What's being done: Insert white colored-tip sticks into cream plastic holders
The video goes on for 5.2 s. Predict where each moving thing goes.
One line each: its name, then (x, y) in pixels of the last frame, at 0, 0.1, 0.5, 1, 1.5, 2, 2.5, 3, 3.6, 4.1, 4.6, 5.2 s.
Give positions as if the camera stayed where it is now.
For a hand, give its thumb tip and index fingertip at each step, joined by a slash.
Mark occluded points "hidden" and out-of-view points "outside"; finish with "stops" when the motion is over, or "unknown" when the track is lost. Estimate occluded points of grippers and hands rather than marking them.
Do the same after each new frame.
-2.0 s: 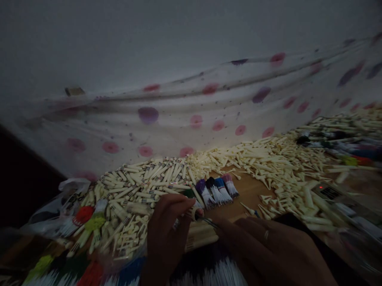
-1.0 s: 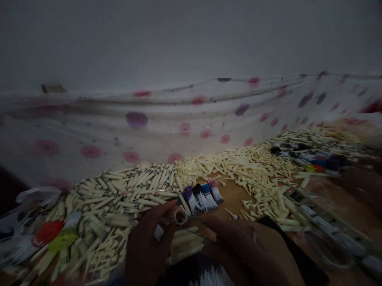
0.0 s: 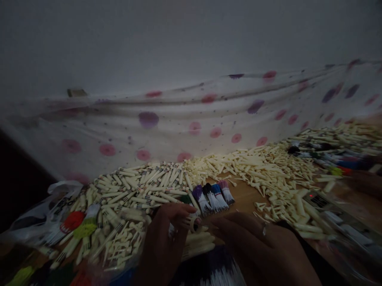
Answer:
cream plastic slotted holder tube: (193, 222) (193, 220) (191, 220) (197, 220) (197, 220) (193, 222) (193, 225) (193, 226) (192, 227) (189, 229) (191, 232) (194, 229)
small thin metal pick tool: hidden hidden hidden (213, 220) (209, 223) (208, 227) (209, 229) (208, 232) (209, 232) (206, 232) (208, 234) (209, 234)
left hand: (187, 217)/(187, 215) (188, 217)/(187, 215) (192, 218)/(197, 220) (189, 222)/(199, 211) (190, 218)/(195, 213) (188, 218)/(193, 215) (192, 219)/(193, 217) (189, 220)/(186, 217) (192, 220)/(190, 218) (193, 222)/(191, 219) (195, 224)/(195, 221) (189, 224)/(191, 219)

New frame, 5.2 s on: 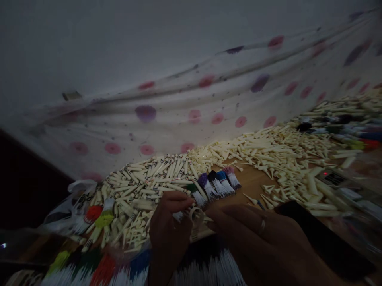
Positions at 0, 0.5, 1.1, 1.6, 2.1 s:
left hand: (191, 210)/(191, 206) (194, 210)/(194, 205) (196, 210)/(196, 205) (200, 218)/(207, 201) (202, 217)/(209, 202)
right hand: (223, 215)/(208, 224) (224, 220)/(205, 221) (222, 222)/(203, 221) (228, 219)/(206, 213) (228, 219)/(207, 217)

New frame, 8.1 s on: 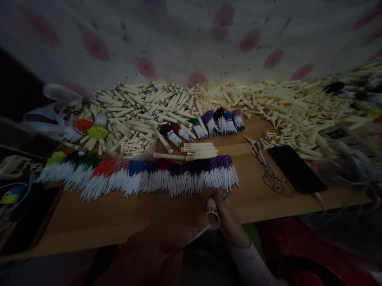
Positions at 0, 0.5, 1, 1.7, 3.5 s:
cream plastic slotted holder tube: (212, 215) (209, 204) (212, 200) (211, 200) (214, 196)
small thin metal pick tool: (226, 195) (227, 192) (233, 194) (234, 191) (234, 190)
right hand: (215, 190)/(206, 207) (218, 184)/(207, 200) (222, 183)/(211, 198) (224, 181)/(212, 198) (221, 183)/(210, 193)

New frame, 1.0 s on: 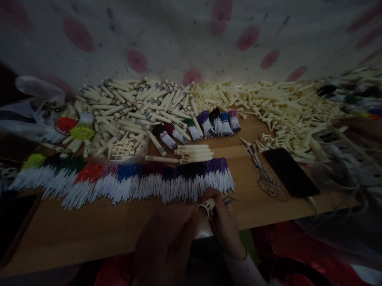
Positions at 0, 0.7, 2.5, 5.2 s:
white stick with green tip: hidden hidden (56, 169) (204, 215)
left hand: (193, 214)/(194, 209) (185, 210)/(196, 212) (58, 170)/(59, 172) (190, 243)/(217, 235)

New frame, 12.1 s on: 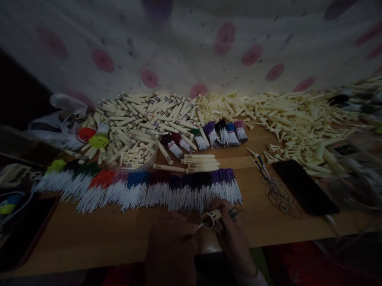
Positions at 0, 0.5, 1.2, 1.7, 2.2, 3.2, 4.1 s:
cream plastic slotted holder tube: (211, 218) (209, 215) (210, 213) (209, 213) (208, 228) (221, 256) (214, 253)
small thin metal pick tool: (235, 212) (234, 210) (235, 211) (236, 211) (263, 243) (248, 283) (236, 272)
right hand: (222, 203)/(212, 213) (222, 202)/(211, 210) (223, 201)/(212, 208) (225, 200)/(212, 202) (268, 250)/(257, 229) outside/(251, 282) outside/(243, 268)

